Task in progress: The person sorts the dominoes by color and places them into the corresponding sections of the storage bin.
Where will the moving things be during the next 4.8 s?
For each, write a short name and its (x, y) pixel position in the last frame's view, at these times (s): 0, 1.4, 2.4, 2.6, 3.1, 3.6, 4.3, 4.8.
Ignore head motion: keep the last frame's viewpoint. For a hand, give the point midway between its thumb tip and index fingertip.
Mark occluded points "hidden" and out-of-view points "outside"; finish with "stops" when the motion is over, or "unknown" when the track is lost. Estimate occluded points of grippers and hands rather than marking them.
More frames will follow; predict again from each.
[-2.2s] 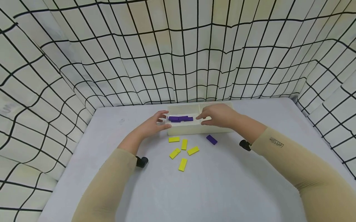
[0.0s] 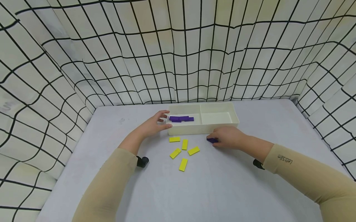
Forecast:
purple domino: (212, 140) (212, 128) (189, 117) (186, 115) (183, 117) stops
right hand: (203, 143) (204, 129) (181, 119) (179, 119) (175, 119) (172, 119) (172, 119) (177, 118)

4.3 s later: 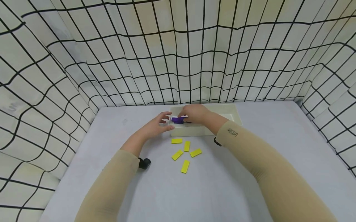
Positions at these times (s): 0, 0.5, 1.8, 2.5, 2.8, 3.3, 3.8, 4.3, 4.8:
right hand: (175, 120) (180, 119) (196, 136) (190, 151) (187, 153) stops

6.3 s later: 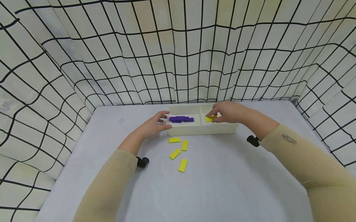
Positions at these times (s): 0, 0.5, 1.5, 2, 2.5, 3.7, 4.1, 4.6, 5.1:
right hand: (202, 121) (204, 119) (199, 120) (200, 118) (202, 117) (200, 126) (190, 140) (180, 158) (175, 167)

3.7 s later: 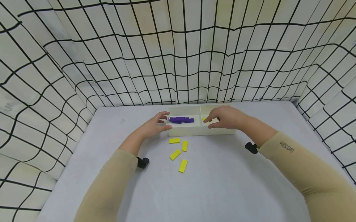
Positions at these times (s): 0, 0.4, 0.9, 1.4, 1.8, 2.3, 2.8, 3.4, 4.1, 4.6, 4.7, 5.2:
yellow domino: (183, 166) (183, 166) (183, 166) (182, 167) (183, 167) (184, 164) (188, 148) (202, 129) (218, 115) (218, 118) stops
right hand: (200, 126) (190, 141) (180, 158) (175, 168) (175, 168) (176, 165) (180, 151) (194, 132) (209, 118) (210, 119) stops

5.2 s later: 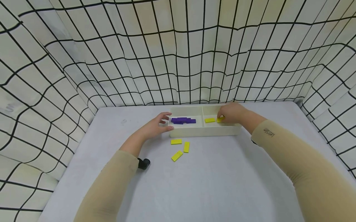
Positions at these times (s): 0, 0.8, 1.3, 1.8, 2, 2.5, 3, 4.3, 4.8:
right hand: (213, 121) (211, 120) (211, 120) (208, 118) (208, 117) (204, 122) (193, 130) (180, 149) (178, 150)

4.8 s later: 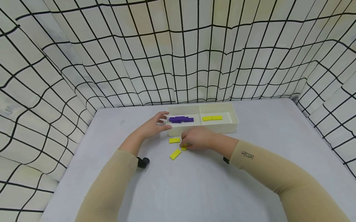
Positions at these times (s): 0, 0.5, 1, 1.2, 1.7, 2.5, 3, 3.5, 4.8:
yellow domino: (184, 147) (186, 147) (188, 148) (188, 149) (191, 144) (206, 126) (214, 118) (212, 118) (204, 120)
right hand: (177, 149) (178, 149) (180, 150) (180, 150) (183, 146) (199, 128) (207, 120) (204, 119) (196, 118)

